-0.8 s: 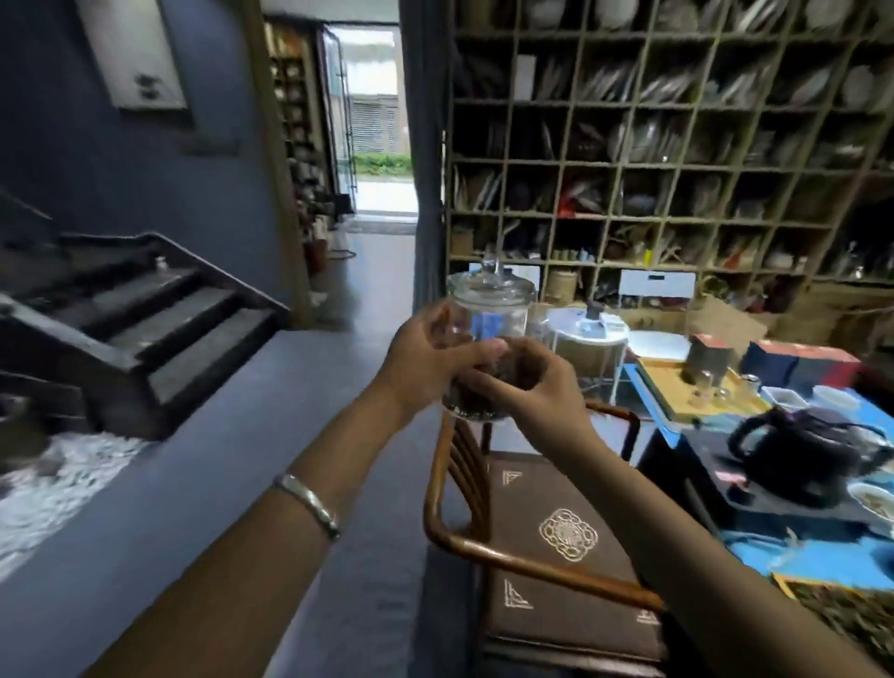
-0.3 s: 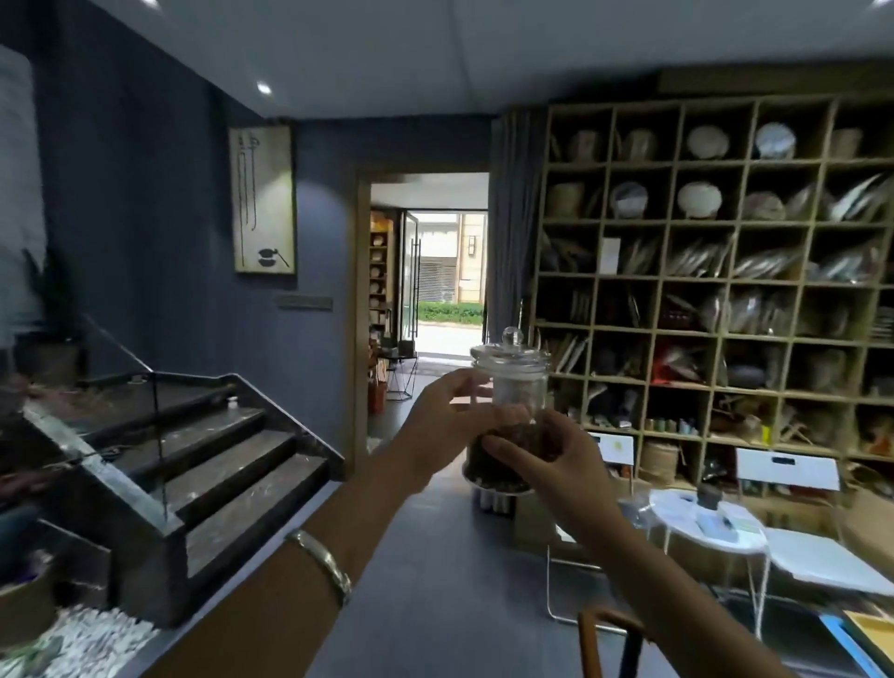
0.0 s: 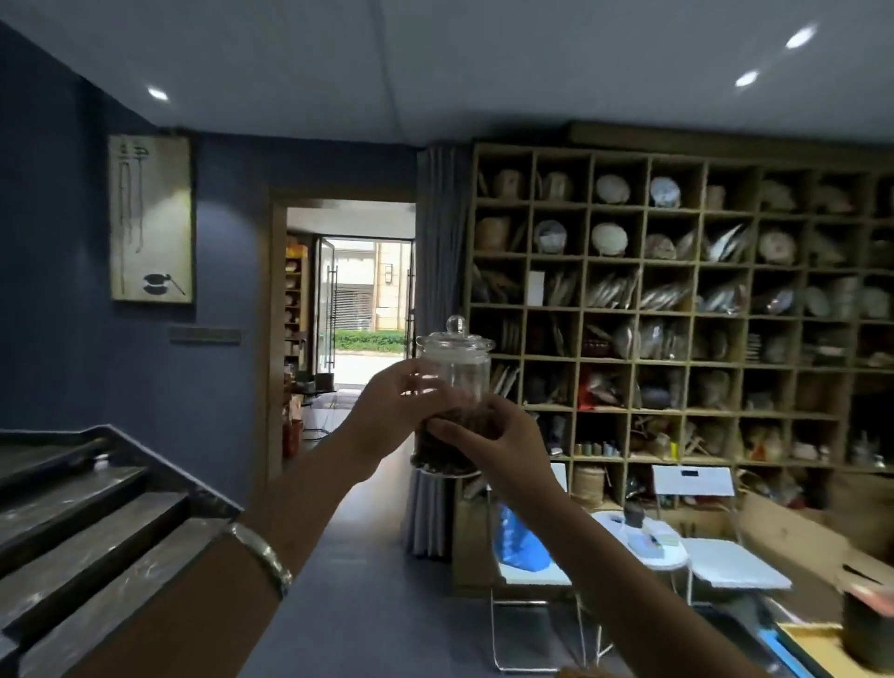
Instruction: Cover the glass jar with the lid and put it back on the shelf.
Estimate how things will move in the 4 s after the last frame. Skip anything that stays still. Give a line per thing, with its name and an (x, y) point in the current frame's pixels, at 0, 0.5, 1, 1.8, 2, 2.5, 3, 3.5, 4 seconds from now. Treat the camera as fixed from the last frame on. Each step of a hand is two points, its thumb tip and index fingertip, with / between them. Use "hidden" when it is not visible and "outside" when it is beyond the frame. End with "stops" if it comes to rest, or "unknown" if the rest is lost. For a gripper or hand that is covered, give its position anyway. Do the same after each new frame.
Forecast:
lidded glass jar of tea leaves: (453, 404) (446, 373) (495, 343) (533, 337) (537, 338) (552, 335) (547, 339) stops
left hand: (465, 395)/(457, 371) (454, 367)/(459, 361) (500, 338)/(501, 334) (537, 334)/(537, 331) (541, 335)/(540, 331) (557, 334)/(551, 329) (552, 337)/(544, 333) (549, 342)/(541, 339) (547, 343)/(537, 340)
right hand: (433, 428)/(453, 409) (432, 388)/(448, 379) (485, 352)/(496, 345) (526, 342)/(539, 337) (531, 342)/(542, 338) (550, 339)/(555, 335) (546, 342)/(548, 338) stops

